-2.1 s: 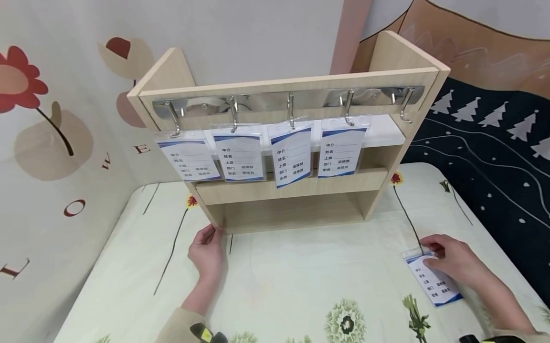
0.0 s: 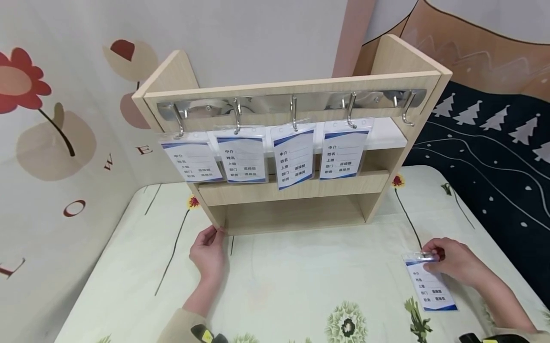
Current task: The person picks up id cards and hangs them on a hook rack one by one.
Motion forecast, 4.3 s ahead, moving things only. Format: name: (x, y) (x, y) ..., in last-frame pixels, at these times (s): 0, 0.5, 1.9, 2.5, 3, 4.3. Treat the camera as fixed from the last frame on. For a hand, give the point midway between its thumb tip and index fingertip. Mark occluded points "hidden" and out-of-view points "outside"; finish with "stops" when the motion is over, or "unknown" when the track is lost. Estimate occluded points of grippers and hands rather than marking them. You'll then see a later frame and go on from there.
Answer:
white and blue ID card in clear sleeve: (431, 283) (428, 281) (406, 241) (404, 222) (405, 211) (407, 177)
right hand: (418, 260) (415, 257) (408, 223) (412, 207) (414, 197) (421, 159)

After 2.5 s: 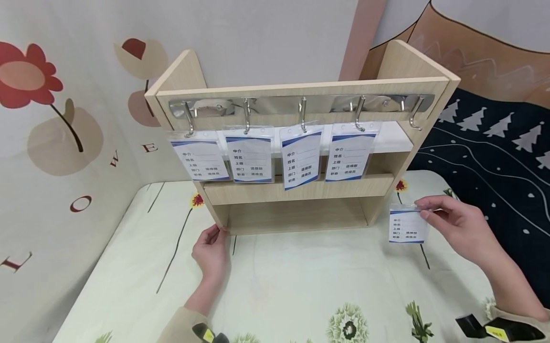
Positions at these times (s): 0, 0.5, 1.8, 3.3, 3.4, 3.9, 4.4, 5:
white and blue ID card in clear sleeve: (407, 225) (409, 214) (412, 180) (410, 158) (412, 160) (407, 163) (402, 158) (403, 154)
right hand: (416, 210) (419, 201) (427, 162) (429, 129) (429, 128) (422, 128) (418, 126) (425, 122)

